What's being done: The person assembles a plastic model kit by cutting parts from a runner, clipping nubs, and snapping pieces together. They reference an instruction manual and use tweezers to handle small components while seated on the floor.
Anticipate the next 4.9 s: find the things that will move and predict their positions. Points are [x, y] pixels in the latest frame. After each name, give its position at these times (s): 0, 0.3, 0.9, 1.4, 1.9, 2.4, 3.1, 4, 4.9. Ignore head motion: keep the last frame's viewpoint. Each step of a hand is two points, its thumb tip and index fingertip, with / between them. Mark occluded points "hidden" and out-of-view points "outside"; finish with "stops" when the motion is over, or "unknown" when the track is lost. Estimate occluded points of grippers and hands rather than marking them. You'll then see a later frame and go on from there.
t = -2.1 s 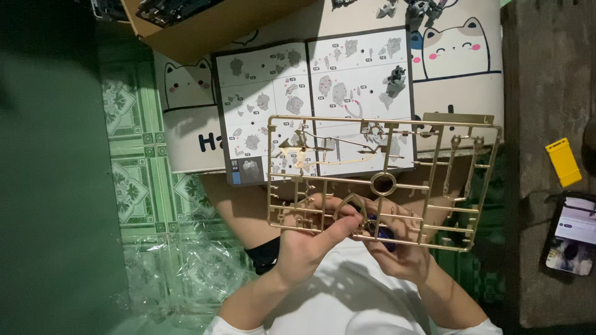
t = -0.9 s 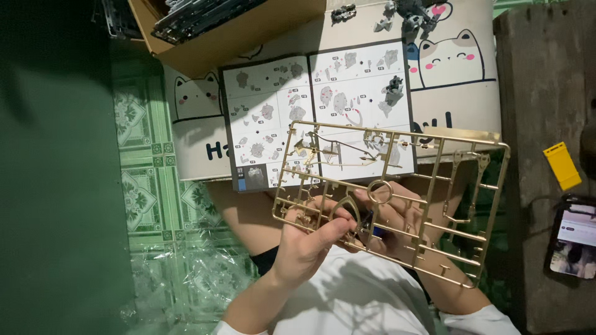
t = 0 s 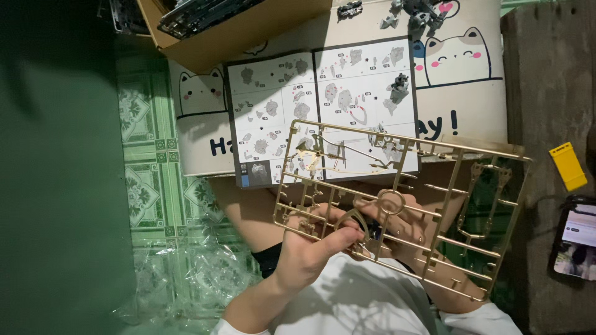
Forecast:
gold plastic parts runner: [396, 205] [390, 197] [333, 155] [305, 120] [277, 124] [257, 109] stops
blue-handled nippers: [377, 231] [376, 228] [423, 172] [382, 135] [340, 128] [329, 106] [383, 214] [404, 247] [399, 245]
gold V-shaped trim part: [353, 221] hidden hidden hidden hidden [256, 197] [337, 216] [365, 233] [365, 254]
left hand: [354, 230]/[353, 228] [357, 227]/[355, 222] [327, 184]/[324, 174] [277, 156]/[285, 136] [261, 156]/[270, 155] [250, 207]/[266, 207] [337, 228]/[325, 209] [352, 242]/[357, 233] [343, 236]/[353, 247]
right hand: [366, 236]/[359, 201] [360, 237]/[356, 203] [425, 172]/[397, 156] [363, 138]/[355, 127] [321, 128]/[319, 123] [315, 111]/[318, 94] [356, 220]/[352, 219] [383, 253]/[371, 245] [396, 249]/[367, 213]

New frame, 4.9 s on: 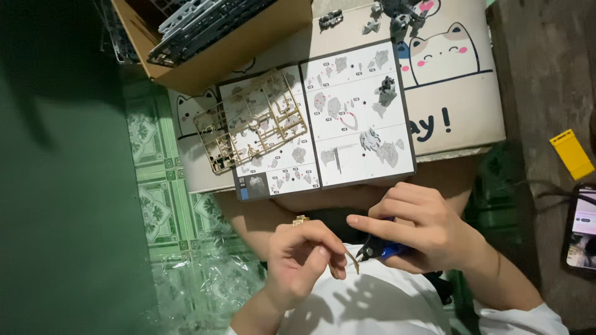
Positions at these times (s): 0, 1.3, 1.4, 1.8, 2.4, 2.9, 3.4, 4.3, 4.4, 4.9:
blue-handled nippers: [384, 249] [403, 248] [395, 250] [392, 256] [390, 263] [386, 262] [381, 252] [452, 117] stops
gold V-shaped trim part: [352, 260] [352, 248] [352, 247] [357, 247] [354, 259] [351, 258] [346, 246] hidden hidden hidden
left hand: [329, 244]/[341, 253] [349, 250]/[347, 246] [353, 247]/[348, 242] [354, 252]/[349, 248] [350, 269]/[348, 263] [345, 265]/[346, 260] [342, 255]/[339, 249] [309, 194]/[314, 185] [313, 188]/[318, 176] [341, 184]/[348, 152]
right hand: [381, 253]/[352, 219] [385, 249]/[372, 205] [383, 253]/[374, 205] [381, 256]/[378, 213] [380, 265]/[377, 220] [376, 265]/[373, 222] [376, 249]/[367, 216] [409, 131]/[414, 109] [384, 146]/[385, 125] [354, 171]/[352, 160]

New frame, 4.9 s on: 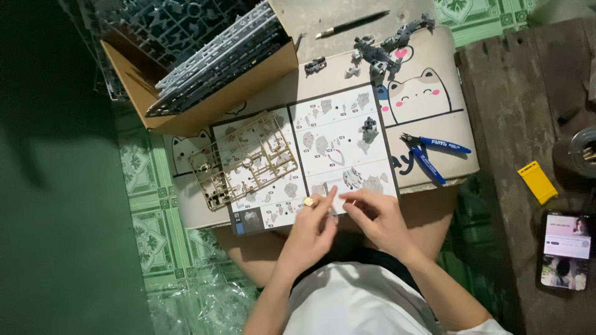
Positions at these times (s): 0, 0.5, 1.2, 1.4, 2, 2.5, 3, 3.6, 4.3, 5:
gold V-shaped trim part: hidden [357, 205] [355, 220] [355, 225] [365, 220] [377, 197] [379, 188] [374, 208] [379, 228] [381, 237]
white and grey armor piece: [352, 179] [352, 179] [352, 179] [352, 179] [352, 179] [352, 179] [355, 176] [362, 197] [366, 216] [368, 228]
left hand: [331, 219]/[337, 189] [354, 225]/[354, 192] [352, 218]/[349, 215] [355, 223]/[351, 223] [340, 190]/[332, 178] [355, 188]/[340, 177] [360, 187]/[351, 172] [361, 208]/[350, 186] [364, 233]/[353, 209] [364, 247]/[358, 221]
right hand: [343, 207]/[341, 197] [365, 201]/[367, 195] [365, 227]/[356, 223] [368, 230]/[362, 231] [373, 219]/[367, 222] [388, 202]/[382, 203] [390, 193]/[386, 193] [372, 222]/[385, 199] [375, 236]/[385, 221] [382, 249]/[378, 237]

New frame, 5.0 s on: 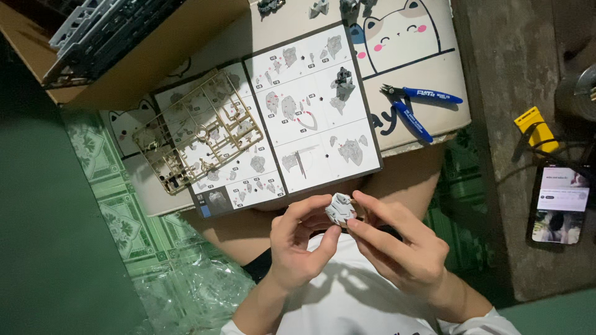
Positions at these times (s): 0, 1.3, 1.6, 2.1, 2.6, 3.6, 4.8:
gold V-shaped trim part: [353, 223] [367, 224] [364, 220] [337, 214] [337, 136] stops
white and grey armor piece: [340, 209] [342, 206] [341, 203] [327, 191] [303, 202] [317, 224] [312, 229]
left hand: [338, 228]/[330, 199] [337, 223]/[331, 190] [337, 219]/[330, 190] [317, 200]/[313, 186] [296, 212]/[293, 211] [307, 248]/[300, 242] [303, 251]/[295, 242]
right hand: [358, 232]/[352, 220] [370, 234]/[355, 222] [367, 226]/[355, 217] [351, 217]/[345, 207] [334, 162]/[328, 155] [333, 225]/[320, 206] [327, 228]/[320, 226]

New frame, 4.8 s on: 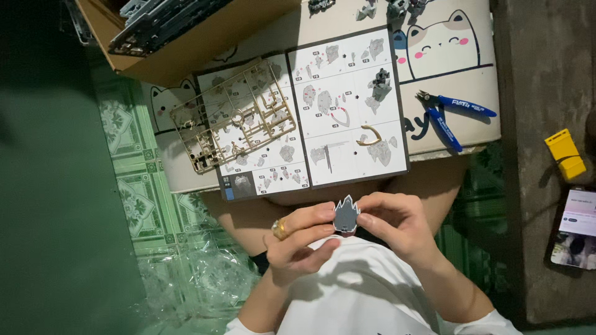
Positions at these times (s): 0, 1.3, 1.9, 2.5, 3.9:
white and grey armor piece: [346, 215] [336, 192] stops
left hand: [336, 234]/[329, 224] [332, 197]/[328, 183] [332, 197]/[327, 183] [330, 202]/[321, 188] [331, 192]/[332, 185]
right hand: [359, 216]/[351, 214] [346, 196]/[337, 195] [356, 190]/[343, 191] [356, 196]/[345, 193] [346, 196]/[341, 179]

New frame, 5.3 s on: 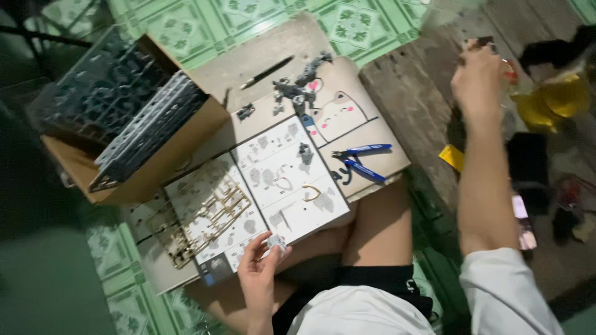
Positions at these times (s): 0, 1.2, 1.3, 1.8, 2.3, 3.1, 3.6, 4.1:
white and grey armor piece: [277, 244] [280, 244] [283, 243] [292, 252] [295, 262] [293, 265] [295, 264] [290, 258]
metal tweezers: hidden hidden hidden [318, 226] [313, 259] [305, 263] [304, 260] [301, 256]
left hand: [275, 247]/[270, 235] [279, 247]/[273, 235] [282, 246]/[277, 232] [295, 254]/[287, 245] [300, 266]/[291, 252] [298, 268]/[291, 252] [298, 267]/[294, 253] [295, 260]/[289, 246]
right hand: [464, 70]/[460, 68] [460, 75]/[481, 57] [456, 64]/[469, 61] [346, 221]/[337, 215] [322, 271]/[322, 260] [317, 260]/[302, 254] [313, 259]/[306, 252] [317, 249]/[305, 249]

